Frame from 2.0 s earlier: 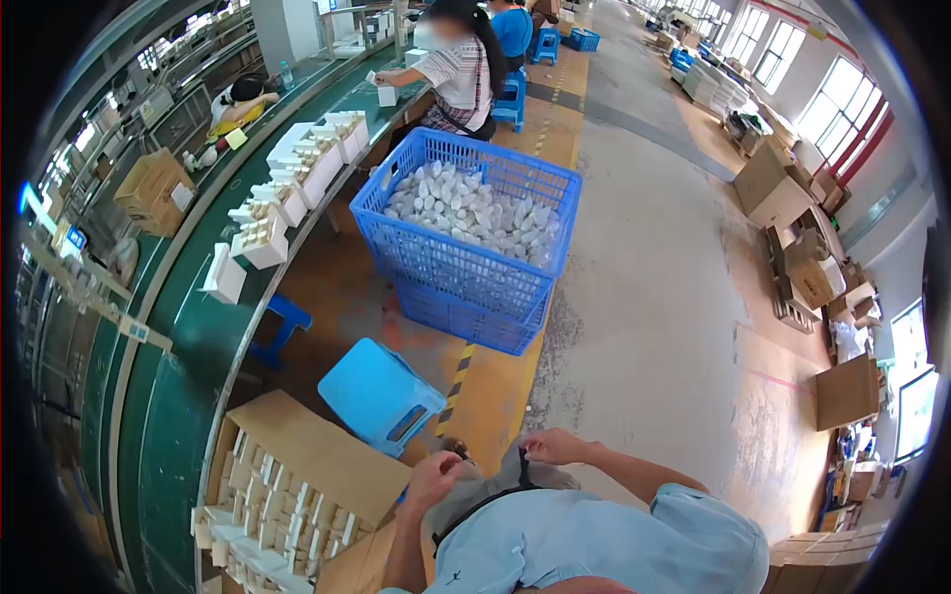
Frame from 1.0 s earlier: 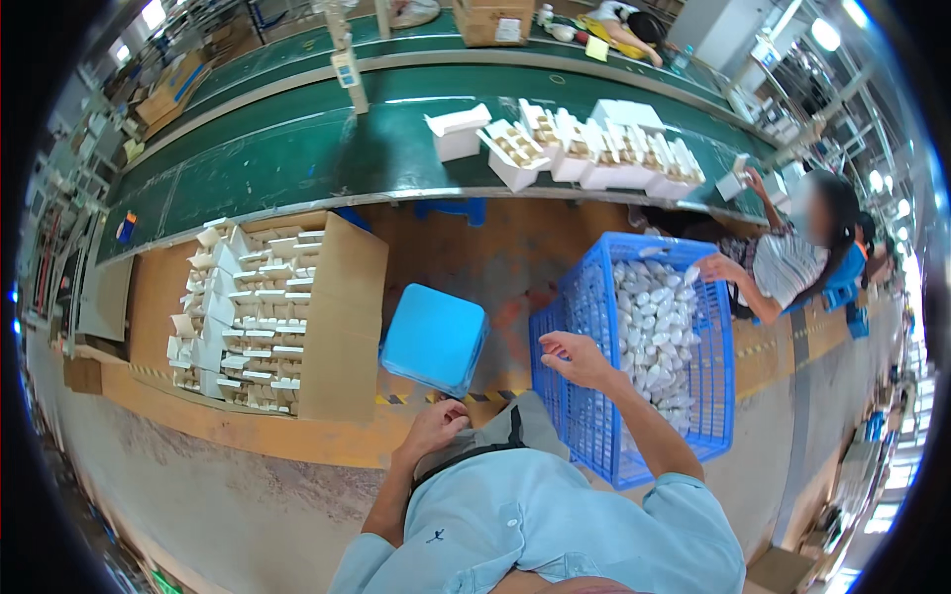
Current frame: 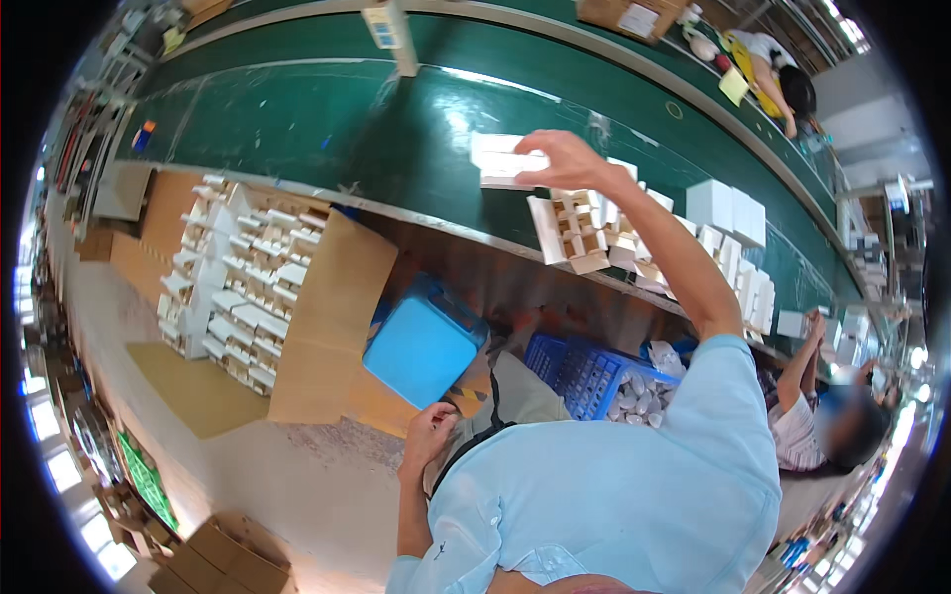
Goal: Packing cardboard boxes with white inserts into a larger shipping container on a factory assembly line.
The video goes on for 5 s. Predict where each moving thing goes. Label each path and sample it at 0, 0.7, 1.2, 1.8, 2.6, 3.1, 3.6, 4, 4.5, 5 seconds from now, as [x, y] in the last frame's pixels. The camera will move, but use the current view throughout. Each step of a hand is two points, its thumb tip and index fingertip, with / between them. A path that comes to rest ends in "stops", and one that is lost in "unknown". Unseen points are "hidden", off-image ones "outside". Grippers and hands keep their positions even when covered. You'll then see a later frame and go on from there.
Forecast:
white box with folded lid: [505, 160] [486, 141] [514, 126] [511, 129] [524, 129] stops
open white box with dividers: [571, 230] [571, 230] [571, 230] [571, 230] [552, 227] [469, 257] [340, 343] [253, 293] [211, 243] [219, 207]
left hand: [453, 418]/[452, 409] [451, 389]/[450, 382] [463, 389]/[460, 381] [457, 391]/[453, 383] [458, 395]/[456, 388] [455, 390]/[445, 366] [391, 364]/[328, 321] [291, 312]/[259, 301] [266, 269]/[230, 261] [265, 273]/[257, 264]
right hand: [517, 181]/[518, 154] [498, 119]/[486, 109] [526, 127]/[514, 102] [529, 156]/[521, 125] [555, 227]/[538, 186] [517, 229]/[482, 181] [364, 304]/[344, 314] [300, 302]/[296, 254] [239, 264]/[247, 224] [247, 219]/[256, 180]

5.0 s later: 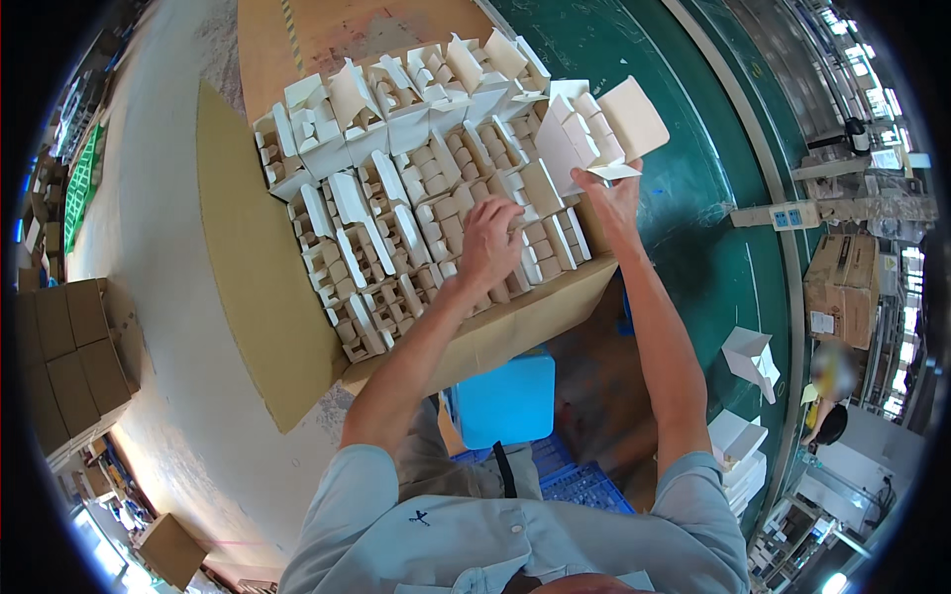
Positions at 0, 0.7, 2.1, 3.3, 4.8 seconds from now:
open white box with dividers: [591, 134] [543, 106] hidden [546, 109] [546, 109]
open white box with dividers: [736, 438] [736, 438] [737, 445] [570, 209] [498, 121]
left hand: [515, 231]/[518, 212] [520, 187]/[517, 161] [657, 456]/[668, 448] [510, 211]/[534, 202] [471, 190]/[478, 156]
right hand: [573, 170]/[613, 149] [531, 142]/[566, 120] [723, 452]/[728, 454] [556, 251]/[600, 213] [485, 156]/[534, 126]

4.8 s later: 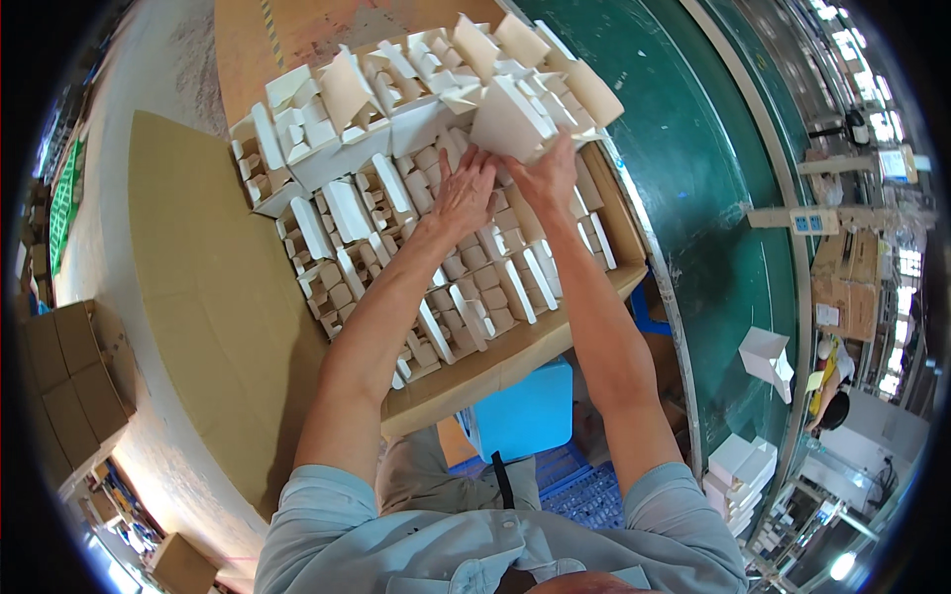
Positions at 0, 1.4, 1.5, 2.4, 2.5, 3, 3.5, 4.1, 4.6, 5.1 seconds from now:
open white box with dividers: [736, 460] [738, 459] [734, 460] [656, 340] [651, 333] [560, 203] [573, 227] [463, 147] [468, 139] [478, 123]
left hand: [489, 196]/[496, 157] [567, 284]/[571, 270] [622, 357]/[628, 347] [624, 387]/[610, 351] [617, 379]/[614, 353] [518, 301]/[511, 258] [468, 177]/[469, 163] [475, 190]/[481, 157] [445, 208]/[448, 191] [461, 192]/[457, 163]
right hand: [506, 157]/[559, 125] [738, 487]/[746, 488] [741, 476]/[744, 481] [660, 425]/[693, 372] [615, 405]/[659, 338] [527, 258]/[588, 224] [576, 272]/[629, 237] [490, 182]/[531, 161] [479, 174]/[535, 152] [471, 204]/[538, 166]

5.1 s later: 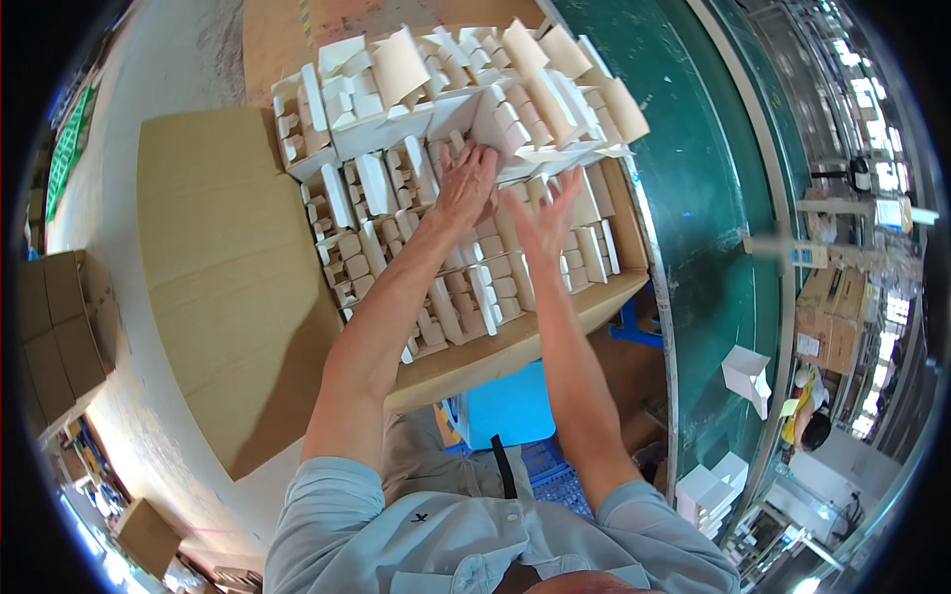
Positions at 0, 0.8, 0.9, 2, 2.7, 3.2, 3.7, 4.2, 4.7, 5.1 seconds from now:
open white box with dividers: [701, 490] [699, 490] [697, 485] [568, 290] [529, 173] [500, 146] [501, 144] hidden hidden hidden
open white box with dividers: [702, 509] [702, 509] [702, 509] [702, 509] [702, 509] hidden hidden hidden [697, 497] [691, 480]
left hand: [501, 183]/[503, 155] [513, 200]/[506, 175] [522, 221]/[519, 196] [516, 328]/[530, 288] [433, 214]/[426, 197] [481, 246]/[472, 222] [484, 166]/[467, 152] [399, 118]/[385, 100] [408, 98]/[387, 98] [594, 371]/[588, 358]
right hand: [514, 196]/[580, 173] [707, 510]/[714, 517] [710, 505]/[715, 513] [601, 417]/[622, 332] [521, 227]/[592, 203] [486, 177]/[552, 172] [472, 185]/[537, 166] [520, 358]/[556, 323] [701, 511]/[711, 518] [708, 507]/[711, 506]

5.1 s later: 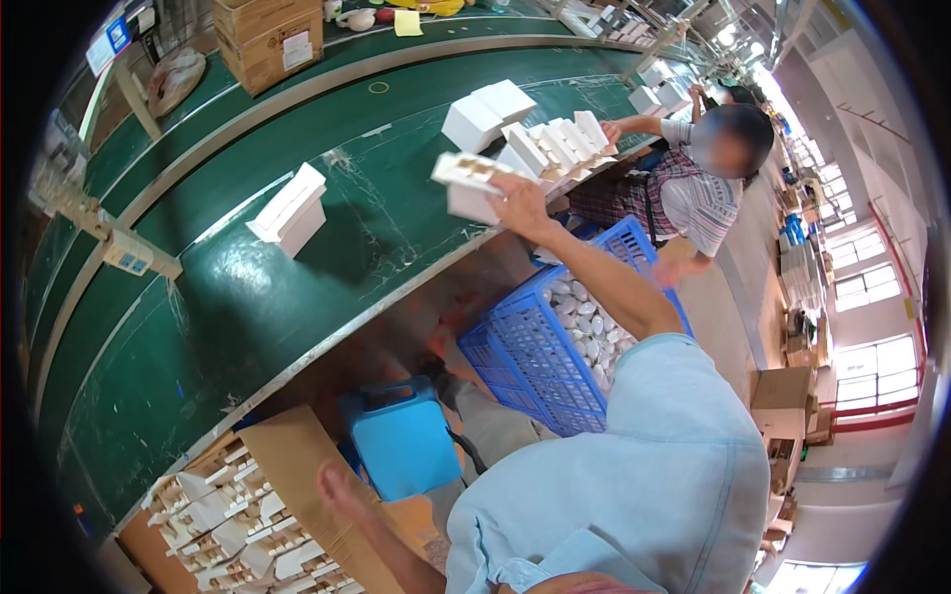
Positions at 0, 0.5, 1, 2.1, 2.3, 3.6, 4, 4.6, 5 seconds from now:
open white box with dividers: [475, 186] [381, 446] [287, 547] [264, 590] [255, 583] hidden hidden [255, 587] [255, 587]
open white box with dividers: [528, 154] [528, 154] [528, 154] [528, 154] [528, 154] [528, 154] [415, 194] [350, 512] [298, 582]
left hand: [327, 471]/[325, 464] [335, 449]/[356, 404] [302, 569]/[287, 558] [314, 580]/[305, 580] [314, 582]/[304, 580] [284, 588]/outside [352, 501]/[334, 503] [342, 571]/[329, 539] outside
right hand: [486, 196]/[488, 182] [397, 409]/[388, 417] [329, 555]/[284, 510] outside/[255, 563] [278, 588]/[251, 560] [383, 386]/[374, 356] [408, 223]/[399, 202] [310, 547]/[302, 571] outside/[280, 571]

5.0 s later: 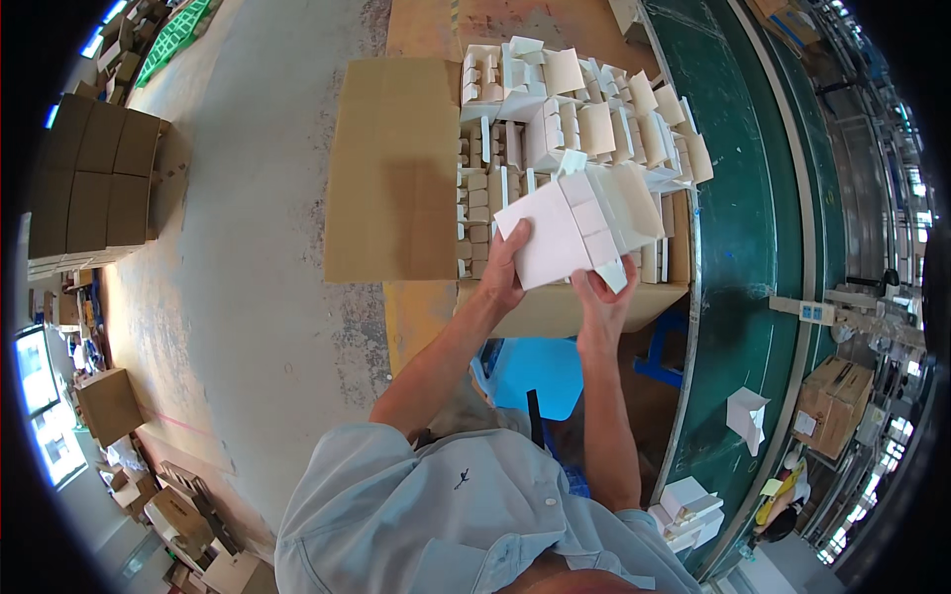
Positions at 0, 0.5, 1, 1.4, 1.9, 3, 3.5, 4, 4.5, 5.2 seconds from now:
open white box with dividers: [572, 227] [555, 152] [522, 119] [525, 135] [529, 130] hidden hidden [518, 131] [518, 131] hidden
open white box with dividers: [684, 499] [684, 499] [684, 499] [684, 499] [684, 499] [684, 499] [686, 500] [634, 381] [523, 209] [521, 120]
left hand: [522, 219]/[535, 210] [500, 167]/[496, 163] [537, 190]/[537, 172] [530, 190]/[531, 168] [537, 214]/[538, 180] [490, 182]/[476, 158] [599, 378]/[607, 362] [589, 330]/[618, 341] [486, 239]/[468, 206] [480, 184]/[476, 172]
right hand: [571, 274]/[622, 251] [549, 184]/[614, 172] [509, 139]/[562, 136] [516, 155]/[560, 157] [509, 154]/[555, 151] [644, 420]/[663, 413] [681, 508]/[690, 507] [691, 419]/[689, 416] [516, 265]/[570, 231] [520, 143]/[580, 133]

